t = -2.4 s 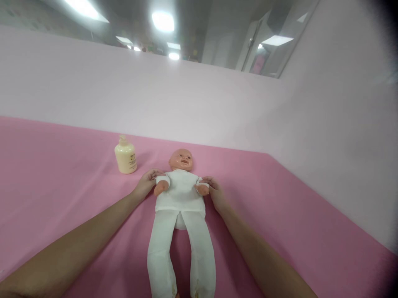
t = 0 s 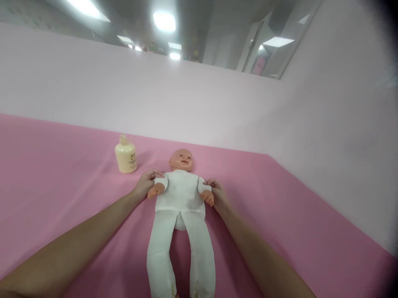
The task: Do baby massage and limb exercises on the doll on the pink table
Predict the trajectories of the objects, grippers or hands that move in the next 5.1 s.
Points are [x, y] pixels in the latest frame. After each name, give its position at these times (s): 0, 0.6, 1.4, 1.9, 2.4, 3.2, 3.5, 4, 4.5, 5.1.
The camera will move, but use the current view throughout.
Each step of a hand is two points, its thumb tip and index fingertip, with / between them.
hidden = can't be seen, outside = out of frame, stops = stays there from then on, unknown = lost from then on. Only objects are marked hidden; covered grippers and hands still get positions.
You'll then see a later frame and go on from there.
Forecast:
left hand: [162, 179]/[161, 175] [160, 175]/[161, 165] [160, 175]/[160, 167] [162, 178]/[161, 164] [158, 180]/[161, 173] [163, 175]/[157, 161] [163, 174]/[162, 166] [163, 176]/[153, 159] [162, 182]/[162, 176] [161, 173]/[156, 169]

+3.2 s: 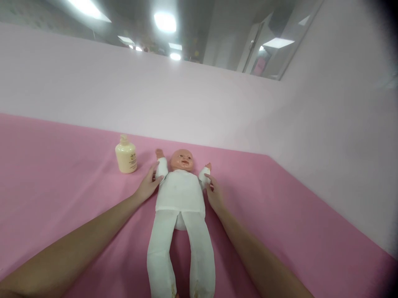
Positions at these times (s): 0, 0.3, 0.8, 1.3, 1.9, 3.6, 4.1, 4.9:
left hand: [163, 175]/[157, 162] [163, 174]/[162, 166] [163, 176]/[154, 160] [162, 182]/[163, 176] [161, 174]/[157, 169] [159, 182]/[160, 177] [160, 180]/[160, 173] [159, 174]/[162, 170]

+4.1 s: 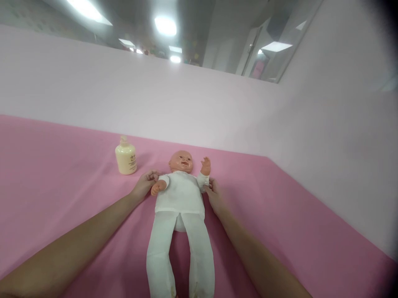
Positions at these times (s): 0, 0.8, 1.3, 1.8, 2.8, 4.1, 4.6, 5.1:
left hand: [159, 181]/[160, 174] [159, 175]/[161, 171] [161, 179]/[159, 168] [161, 185]/[157, 182] [161, 177]/[163, 166] [160, 183]/[160, 179] [162, 179]/[161, 170] [161, 176]/[161, 168]
right hand: [204, 185]/[204, 180] [205, 183]/[205, 181] [205, 186]/[206, 181] [204, 187]/[208, 188] [203, 185]/[203, 175] [204, 187]/[207, 189] [203, 185]/[204, 176] [204, 185]/[202, 175]

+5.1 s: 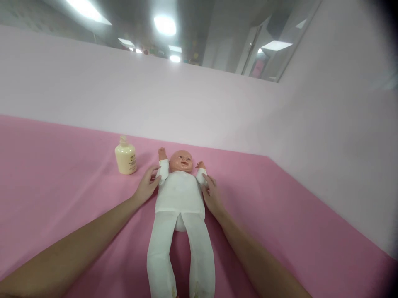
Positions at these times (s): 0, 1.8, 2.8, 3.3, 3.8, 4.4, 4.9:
left hand: [161, 176]/[161, 168] [161, 181]/[161, 176] [161, 174]/[158, 184] [161, 178]/[164, 173] [164, 183]/[167, 176] [161, 175]/[161, 167] unknown

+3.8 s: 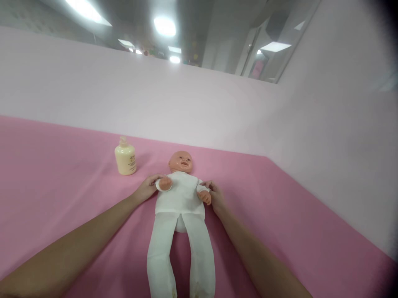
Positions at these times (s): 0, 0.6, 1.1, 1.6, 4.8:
baby doll in white clothes: [180, 210] [180, 211] [180, 210] [180, 210] [177, 220]
left hand: [164, 184]/[167, 177] [161, 176]/[161, 167] unknown
right hand: [202, 187]/[206, 188] [206, 183]/[203, 177] [206, 186]/[205, 175] [203, 190]/[205, 190] outside

